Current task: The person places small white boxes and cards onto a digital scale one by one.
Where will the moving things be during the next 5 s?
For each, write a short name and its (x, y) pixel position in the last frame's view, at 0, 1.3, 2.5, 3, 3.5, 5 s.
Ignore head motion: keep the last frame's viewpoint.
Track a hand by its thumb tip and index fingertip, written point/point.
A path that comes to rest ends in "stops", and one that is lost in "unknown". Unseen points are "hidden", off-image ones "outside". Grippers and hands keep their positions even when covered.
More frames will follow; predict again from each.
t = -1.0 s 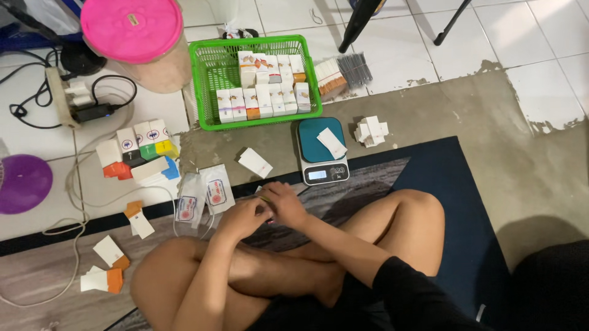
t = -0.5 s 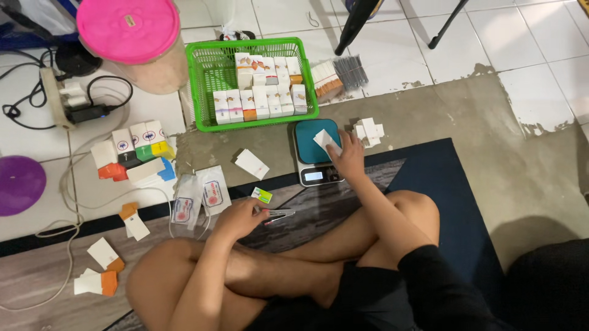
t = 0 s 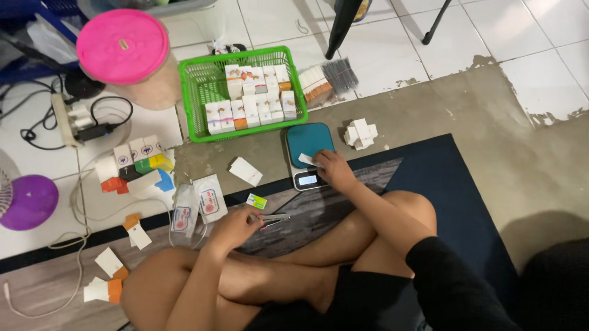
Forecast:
stack of white cards: (310, 161) (317, 157) (316, 156) (308, 162) (298, 171) (362, 132)
left hand: (259, 224)/(256, 219) (305, 164)/(304, 159) (305, 162)/(303, 160) (308, 169)/(289, 161) (293, 171)/(287, 172) (364, 228)/(351, 207)
right hand: (320, 170)/(314, 164) (326, 162)/(326, 158) (327, 162)/(324, 157) (326, 163)/(325, 161) (316, 169)/(314, 158) (376, 125)/(376, 123)

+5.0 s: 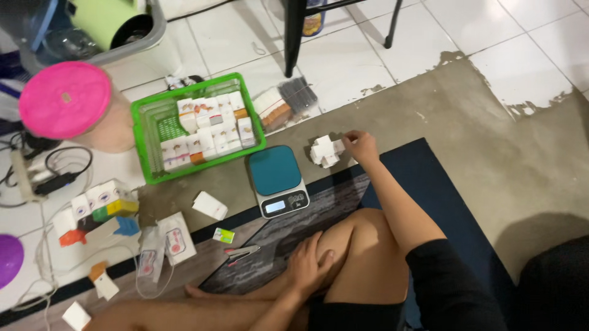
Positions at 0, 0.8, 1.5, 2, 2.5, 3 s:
stack of white cards: (211, 206) (205, 209) (219, 194) (270, 169) stops
left hand: (335, 256)/(322, 234) (301, 266)/(318, 259) (334, 278)/(326, 261) (311, 290)/(311, 258) (319, 258)/(323, 253) (305, 250)/(316, 241)
right hand: (345, 140)/(345, 138) (211, 220)/(206, 199) (221, 196)/(224, 178) (269, 180)/(272, 160) (211, 213)/(213, 200) (213, 207)/(217, 199)

